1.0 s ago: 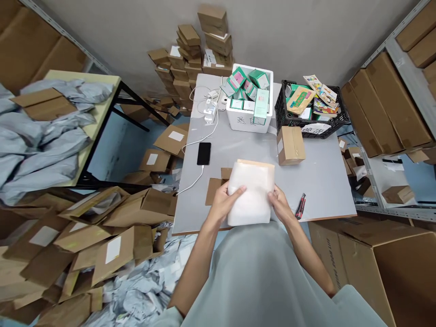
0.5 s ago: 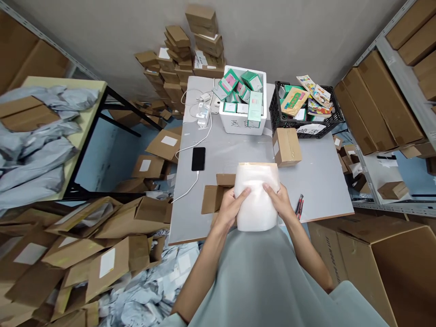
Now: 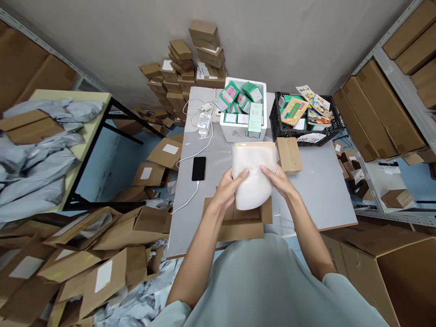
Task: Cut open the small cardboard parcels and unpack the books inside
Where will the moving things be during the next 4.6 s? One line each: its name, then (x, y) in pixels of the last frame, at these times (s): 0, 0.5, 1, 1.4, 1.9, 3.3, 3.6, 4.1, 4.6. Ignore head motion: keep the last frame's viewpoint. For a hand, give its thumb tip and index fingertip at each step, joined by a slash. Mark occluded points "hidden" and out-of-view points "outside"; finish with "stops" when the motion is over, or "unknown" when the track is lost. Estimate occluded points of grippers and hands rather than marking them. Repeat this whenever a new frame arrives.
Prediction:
tan book with colorful cover logo: (254, 169) (258, 169) (261, 176) (260, 179) (260, 179) (260, 177) (263, 179) (264, 198) (263, 211)
white foam wrapping sheet: (253, 177) (255, 171) (256, 177) (255, 181) (255, 181) (256, 178) (259, 179) (261, 199) (258, 212)
open cardboard box: (240, 216) (240, 216) (240, 216) (237, 218) (193, 213) stops
left hand: (249, 170)/(249, 167) (226, 171)/(224, 168) (213, 202)/(203, 196) (204, 218)/(201, 212) (170, 244)/(152, 243) (252, 181)/(248, 181) (258, 187)/(255, 192) (257, 209)/(254, 212) (257, 216)/(254, 215)
right hand: (261, 168)/(256, 159) (259, 162)/(261, 164) (267, 174)/(270, 174) (266, 205)/(260, 211) (237, 214)/(237, 209) (265, 187)/(266, 185) (266, 186)/(265, 188) (267, 206)/(268, 207) (266, 225)/(266, 221)

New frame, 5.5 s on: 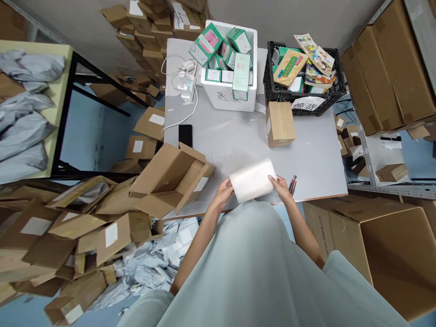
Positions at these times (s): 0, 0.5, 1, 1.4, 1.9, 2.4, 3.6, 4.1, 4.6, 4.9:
tan book with colorful cover logo: (251, 182) (242, 177) (243, 177) (235, 176) (235, 176) (235, 176) (235, 176) (241, 178) (246, 185) (247, 183)
white foam wrapping sheet: (253, 181) (283, 171) (268, 179) (257, 188) (250, 188) (227, 194) (185, 180) (178, 184) stops
left hand: (242, 184)/(240, 178) (231, 176)/(229, 176) (241, 173)/(234, 164) (257, 181)/(253, 172) (244, 180)/(241, 172) (222, 200)/(217, 176) (177, 188)/(178, 177) (234, 186)/(235, 178) (244, 183)/(239, 183) (247, 181)/(242, 183)
right hand: (269, 176)/(267, 179) (302, 171)/(302, 173) (276, 179)/(277, 180) (271, 171)/(273, 167) (257, 180)/(250, 174) (219, 181)/(220, 173) (195, 181)/(194, 172) unknown

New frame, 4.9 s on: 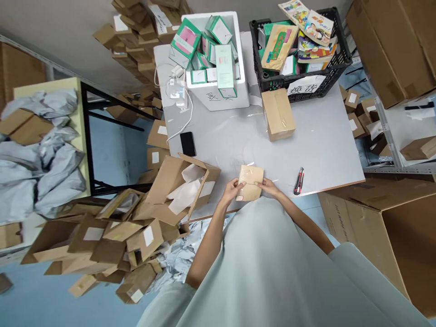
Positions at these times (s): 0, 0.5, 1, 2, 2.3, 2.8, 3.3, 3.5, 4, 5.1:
tan book with colorful cover logo: (250, 183) (243, 184) (227, 192) (236, 199) (256, 189) (266, 181) (268, 193) (265, 185) (264, 187) (260, 198)
left hand: (249, 181)/(245, 182) (230, 180)/(243, 181) (218, 190)/(222, 191) (233, 193)/(232, 187) (256, 195)/(251, 187) (265, 193)/(259, 187) (252, 185)/(258, 182) (257, 191)/(255, 182) (260, 191)/(253, 184) (253, 197)/(250, 189)
right hand: (251, 183)/(253, 183) (249, 176)/(248, 173) (229, 192)/(235, 184) (240, 193)/(248, 187) (259, 185)/(263, 180) (268, 188)/(271, 180) (273, 196)/(277, 193) (288, 177)/(280, 167) (269, 188)/(273, 185) (272, 199)/(262, 190)

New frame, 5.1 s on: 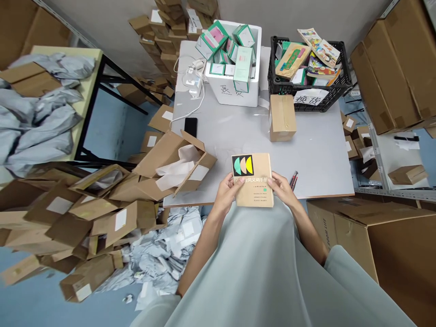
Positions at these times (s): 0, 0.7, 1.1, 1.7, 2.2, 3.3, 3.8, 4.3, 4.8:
tan book with colorful cover logo: (253, 180) (247, 183) (247, 182) (243, 181) (251, 180) (254, 165) (264, 159) (288, 114) (290, 61)
left hand: (246, 177)/(244, 174) (250, 185)/(241, 177) (239, 181)/(239, 179) (236, 181)/(238, 178) (235, 177)/(241, 180) (240, 168)/(245, 163) (259, 159)/(259, 153) (295, 106)/(289, 98) (258, 133)/(254, 132)
right hand: (264, 181)/(256, 175) (252, 187)/(246, 173) (247, 187)/(246, 173) (251, 183)/(246, 174) (261, 180)/(255, 178) (258, 171)/(254, 168) (276, 163)/(273, 162) (313, 113)/(309, 113) (283, 123)/(283, 124)

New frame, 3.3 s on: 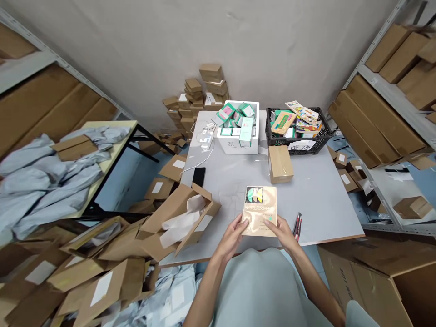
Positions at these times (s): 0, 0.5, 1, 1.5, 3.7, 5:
tan book with colorful cover logo: (260, 211) (268, 204) (285, 161) (281, 123) stops
white foam wrapping sheet: (183, 223) (183, 223) (183, 223) (183, 223) outside hidden
open cardboard box: (179, 220) (179, 220) (179, 220) (179, 220) outside hidden
left hand: (249, 222)/(253, 213) (265, 210)/(264, 202) (291, 164)/(285, 155) (263, 185)/(258, 182) unknown
right hand: (265, 223)/(261, 218) (281, 213)/(278, 210) (306, 169)/(303, 165) (283, 173)/(282, 172) outside (290, 260)/(282, 250)

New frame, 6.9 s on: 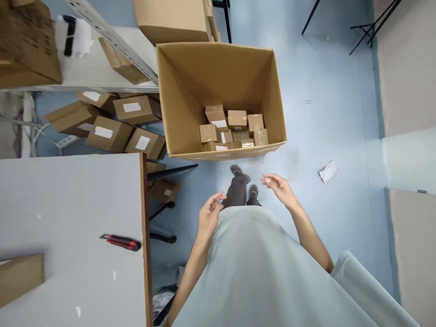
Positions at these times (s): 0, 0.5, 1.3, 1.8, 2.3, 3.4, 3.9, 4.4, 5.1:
small taped cardboard parcel: (208, 134) (208, 134) (208, 134) (208, 134) (208, 134) (205, 121) (171, 99) (42, 193) (93, 135)
left hand: (222, 203)/(223, 193) (221, 146)/(224, 140) (232, 148)/(234, 149) (235, 150)/(237, 153) unknown
right hand: (265, 179)/(261, 177) (259, 136)/(259, 137) (255, 142)/(254, 145) (256, 143)/(255, 147) (238, 139)/(246, 138) (223, 129)/(229, 136) (201, 102)/(198, 97) (91, 139)/(96, 148) (215, 91)/(219, 96)

